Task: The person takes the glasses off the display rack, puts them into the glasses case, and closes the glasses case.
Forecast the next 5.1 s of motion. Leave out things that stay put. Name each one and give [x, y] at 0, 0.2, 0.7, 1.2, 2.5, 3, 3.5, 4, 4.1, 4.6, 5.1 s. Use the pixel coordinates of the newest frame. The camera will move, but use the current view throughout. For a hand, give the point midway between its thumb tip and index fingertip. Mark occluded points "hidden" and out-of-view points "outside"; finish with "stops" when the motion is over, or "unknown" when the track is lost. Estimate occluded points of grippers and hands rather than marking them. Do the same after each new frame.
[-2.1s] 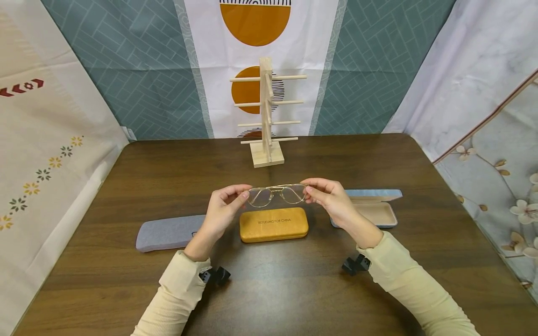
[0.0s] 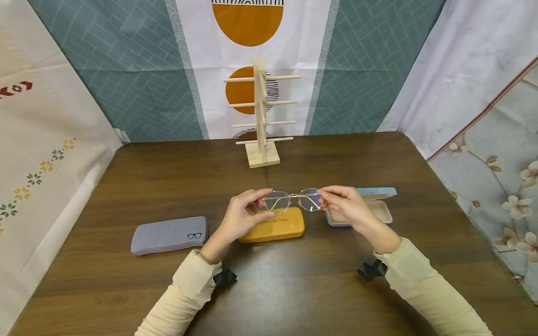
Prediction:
gold wire-frame glasses: [293, 199] [298, 199] [310, 201] [319, 203] [342, 206] [351, 205] [357, 207] [360, 210] [360, 211] stops
left hand: [270, 204] [274, 203] [287, 205] [296, 208] [318, 206] [324, 204] [328, 207] [332, 208] [331, 208] [328, 211] [330, 212]
right hand: [317, 194] [320, 195] [332, 195] [341, 198] [363, 199] [373, 200] [379, 201] [383, 203] [383, 204] [381, 206] [379, 208]

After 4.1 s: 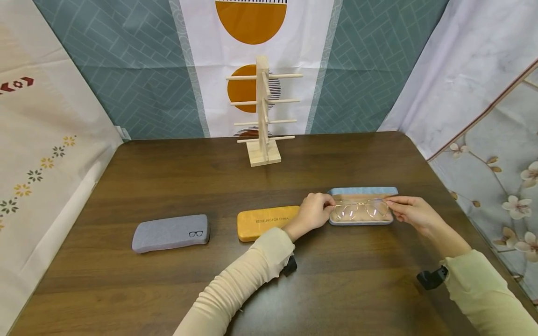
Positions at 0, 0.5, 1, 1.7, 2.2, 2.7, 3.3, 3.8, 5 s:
left hand: [333, 207] [329, 210] [332, 211] [333, 204] [334, 193] [338, 195] [338, 202] [338, 204] [318, 206]
right hand: [384, 203] [383, 205] [380, 207] [383, 206] [392, 190] [387, 191] [390, 199] [392, 202] [364, 202]

